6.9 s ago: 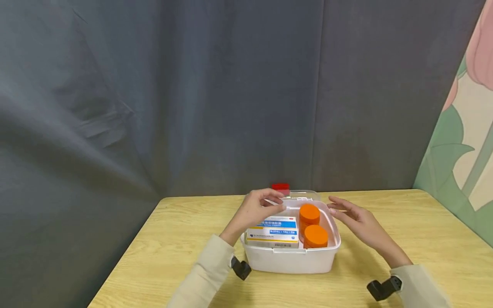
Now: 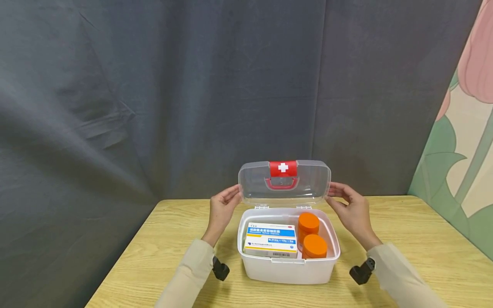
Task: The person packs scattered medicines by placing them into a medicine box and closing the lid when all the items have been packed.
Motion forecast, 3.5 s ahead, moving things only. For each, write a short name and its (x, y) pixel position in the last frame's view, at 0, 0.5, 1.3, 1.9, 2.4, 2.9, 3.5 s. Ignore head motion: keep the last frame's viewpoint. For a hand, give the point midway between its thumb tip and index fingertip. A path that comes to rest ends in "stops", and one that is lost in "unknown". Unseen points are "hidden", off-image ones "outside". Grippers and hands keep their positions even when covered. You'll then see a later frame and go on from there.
clear medicine box lid with red latch and handle: (284, 181) (285, 183) (286, 188) (287, 194) (287, 201) (288, 209) (288, 216)
left hand: (246, 190) (245, 190) (244, 192) (246, 201) (245, 207) (246, 214) (246, 220)
right hand: (333, 192) (334, 193) (341, 192) (340, 200) (340, 206) (338, 214) (335, 223)

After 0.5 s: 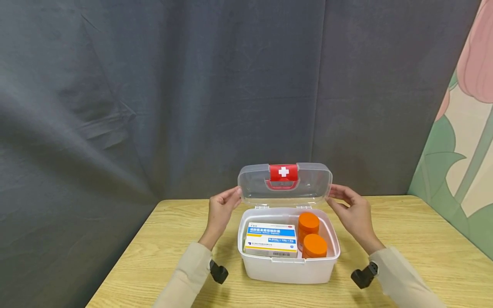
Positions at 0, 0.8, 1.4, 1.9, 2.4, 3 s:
clear medicine box lid with red latch and handle: (285, 183) (286, 188) (287, 194) (287, 201) (288, 208) (288, 216)
left hand: (246, 190) (245, 192) (247, 200) (246, 207) (246, 214) (246, 219)
right hand: (334, 193) (341, 192) (339, 200) (340, 206) (338, 214) (335, 223)

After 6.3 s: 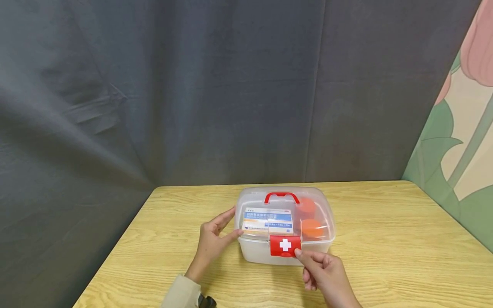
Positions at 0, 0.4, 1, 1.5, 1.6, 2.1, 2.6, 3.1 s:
left hand: (244, 220) (245, 220) (246, 220) (249, 217) (250, 217) (258, 223) stops
right hand: (300, 253) (300, 255) (298, 255) (317, 250) (324, 244) (324, 229) stops

